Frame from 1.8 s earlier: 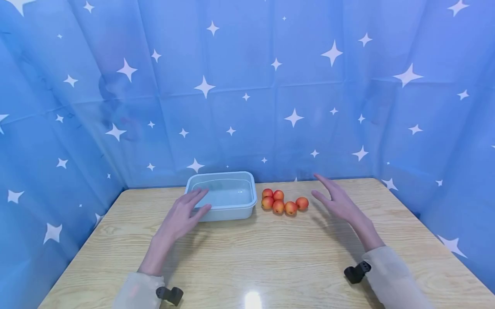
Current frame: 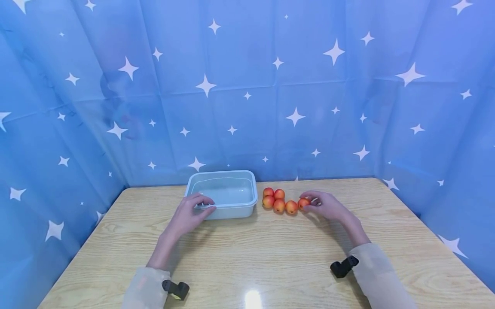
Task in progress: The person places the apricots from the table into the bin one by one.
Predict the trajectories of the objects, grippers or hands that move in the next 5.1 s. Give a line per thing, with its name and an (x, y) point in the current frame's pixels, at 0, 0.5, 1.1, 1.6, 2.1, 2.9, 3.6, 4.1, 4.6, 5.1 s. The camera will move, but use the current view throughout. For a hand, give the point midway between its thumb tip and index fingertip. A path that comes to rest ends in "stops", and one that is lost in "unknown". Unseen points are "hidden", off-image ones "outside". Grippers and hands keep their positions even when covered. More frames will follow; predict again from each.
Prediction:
orange-red apricot: (304, 204) (304, 205) (304, 197) (302, 193) (298, 189) (287, 185) (276, 184) (269, 184) (264, 184) (260, 185)
right hand: (309, 203) (308, 203) (309, 197) (307, 191) (302, 187) (292, 185) (281, 184) (274, 184) (270, 184) (265, 186)

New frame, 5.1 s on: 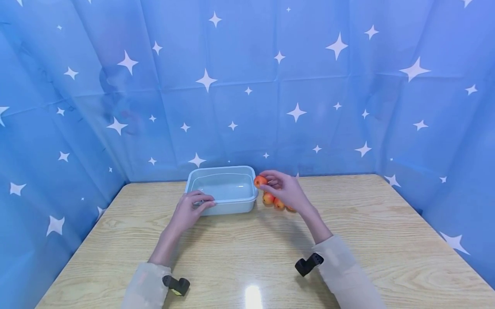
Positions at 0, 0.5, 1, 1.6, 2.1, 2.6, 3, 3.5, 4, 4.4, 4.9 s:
orange-red apricot: (261, 182) (255, 187) (252, 189) (247, 191) (246, 196) hidden hidden hidden hidden hidden hidden
right hand: (265, 182) (261, 187) (256, 190) (253, 191) (252, 192) (254, 191) (259, 189) (264, 187) (271, 185) (276, 187) (280, 190)

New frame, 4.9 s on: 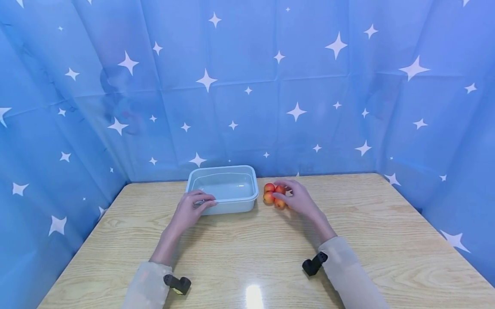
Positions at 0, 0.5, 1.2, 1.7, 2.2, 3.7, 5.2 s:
orange-red apricot: (293, 203) (293, 203) (293, 203) (294, 203) (293, 201) (295, 191) (283, 178)
right hand: (280, 189) (284, 190) (285, 194) (288, 198) (292, 198) (295, 189) (284, 177)

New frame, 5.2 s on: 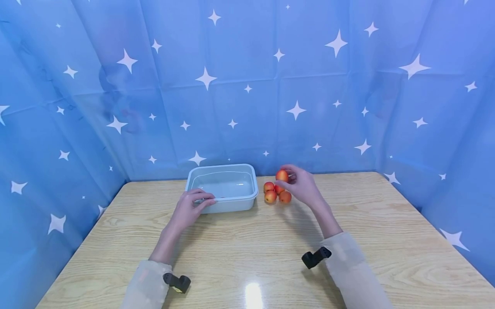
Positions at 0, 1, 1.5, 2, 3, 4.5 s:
orange-red apricot: (282, 177) (271, 173) (265, 173) (259, 176) (251, 182) (228, 185)
right hand: (284, 176) (275, 175) (269, 175) (263, 178) (255, 183) (255, 186)

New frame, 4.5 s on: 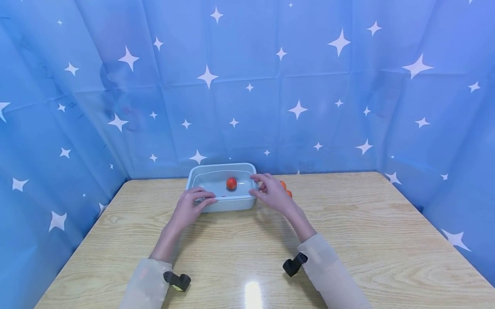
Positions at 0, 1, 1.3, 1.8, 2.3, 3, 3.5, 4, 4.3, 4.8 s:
orange-red apricot: (288, 195) (288, 195) (288, 195) (288, 195) (288, 195) (284, 196) (285, 197) (284, 194) (283, 190) (278, 182)
right hand: (256, 185) (267, 182) (271, 183) (277, 185) (283, 187) (287, 192) (289, 194) (288, 193) (287, 189) (281, 181)

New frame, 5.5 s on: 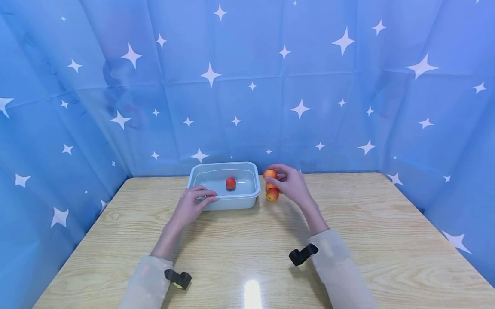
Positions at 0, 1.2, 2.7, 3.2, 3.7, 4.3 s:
orange-red apricot: (270, 176) (251, 182) hidden hidden hidden hidden
right hand: (272, 174) (255, 183) (268, 178) (273, 181) (275, 187) (276, 192)

